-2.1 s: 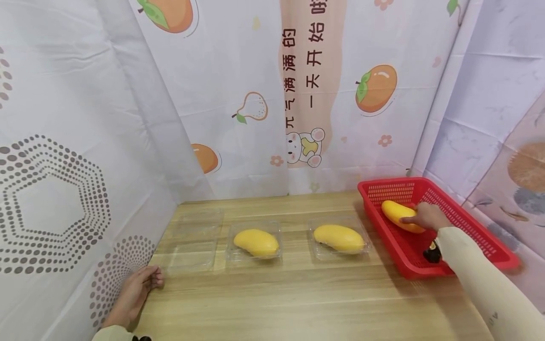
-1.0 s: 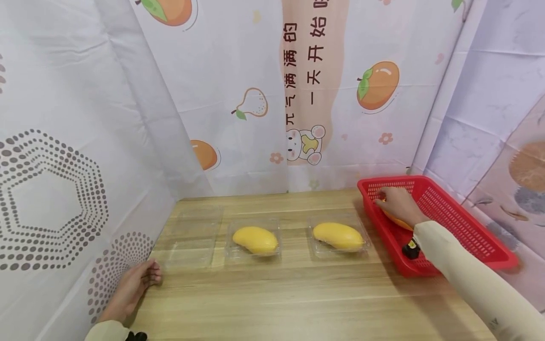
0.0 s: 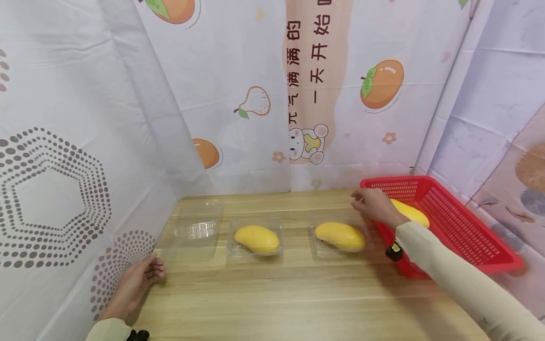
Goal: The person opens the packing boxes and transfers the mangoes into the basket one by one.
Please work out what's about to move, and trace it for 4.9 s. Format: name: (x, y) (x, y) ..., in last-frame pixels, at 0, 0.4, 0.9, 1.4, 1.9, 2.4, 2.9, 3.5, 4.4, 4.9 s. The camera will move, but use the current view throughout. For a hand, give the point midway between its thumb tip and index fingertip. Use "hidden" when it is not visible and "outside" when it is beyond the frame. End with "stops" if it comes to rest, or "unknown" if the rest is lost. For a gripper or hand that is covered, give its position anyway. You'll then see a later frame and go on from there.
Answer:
left hand: (155, 259) (161, 263) (178, 266) (191, 266) (200, 269) (210, 268) (216, 268) (220, 267) (224, 267) (225, 266)
right hand: (352, 202) (341, 203) (330, 206) (317, 211) (304, 219) (291, 229) (278, 236) (258, 249) (232, 263) (229, 265)

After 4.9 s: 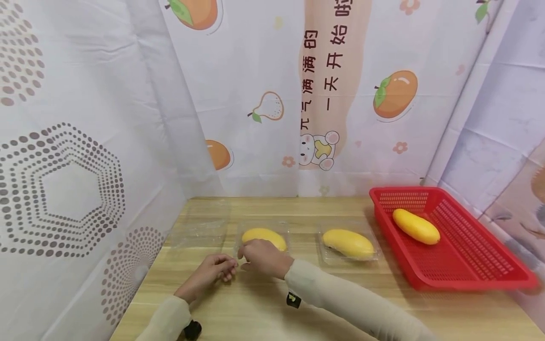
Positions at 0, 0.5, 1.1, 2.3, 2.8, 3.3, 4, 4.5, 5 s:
right hand: (238, 267) (237, 265) (237, 260) (237, 259) (239, 259) (239, 259) (247, 256) (256, 251) (258, 240)

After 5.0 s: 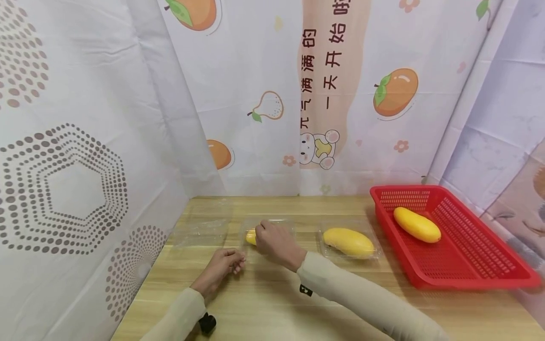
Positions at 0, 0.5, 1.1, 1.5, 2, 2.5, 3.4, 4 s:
right hand: (258, 239) (262, 230) (269, 220) (277, 213) (286, 207) (289, 203) (289, 204) (289, 211)

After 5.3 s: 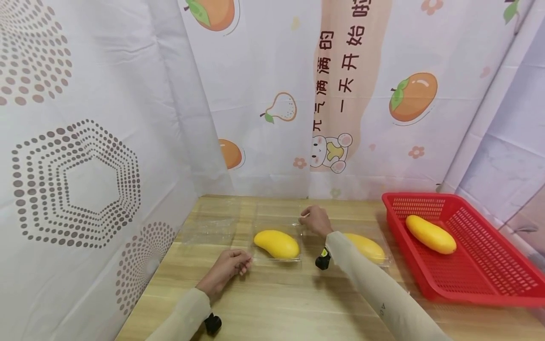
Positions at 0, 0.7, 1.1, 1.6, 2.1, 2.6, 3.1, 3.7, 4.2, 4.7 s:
right hand: (299, 220) (299, 222) (298, 222) (293, 229) (284, 241) (281, 252) (281, 257) (280, 257) (280, 256) (280, 252)

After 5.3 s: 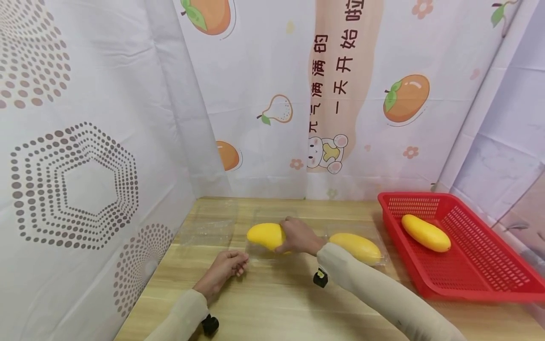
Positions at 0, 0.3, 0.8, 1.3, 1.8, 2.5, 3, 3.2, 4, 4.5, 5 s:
yellow mango: (270, 236) (273, 233) (278, 230) (282, 228) (288, 225) (300, 221) (308, 218) (310, 218) (326, 213) (335, 209) (346, 206)
right hand: (275, 243) (279, 240) (284, 236) (288, 233) (295, 231) (307, 227) (315, 225) (317, 224) (331, 220) (340, 218) (352, 216)

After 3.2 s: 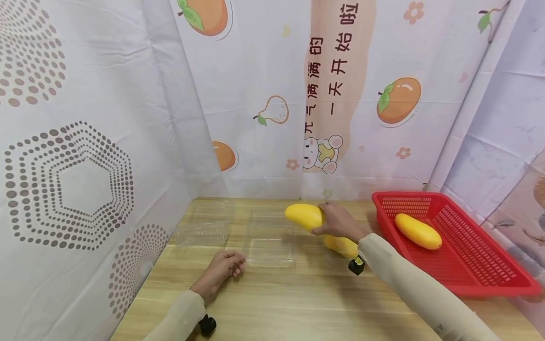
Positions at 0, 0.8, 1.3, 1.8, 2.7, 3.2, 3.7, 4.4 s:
yellow mango: (307, 217) (322, 212) (331, 209) (341, 205) (361, 204) (368, 204) (377, 204) (390, 203)
right hand: (314, 224) (326, 219) (336, 217) (348, 215) (366, 215) (375, 217) (384, 217) (397, 216)

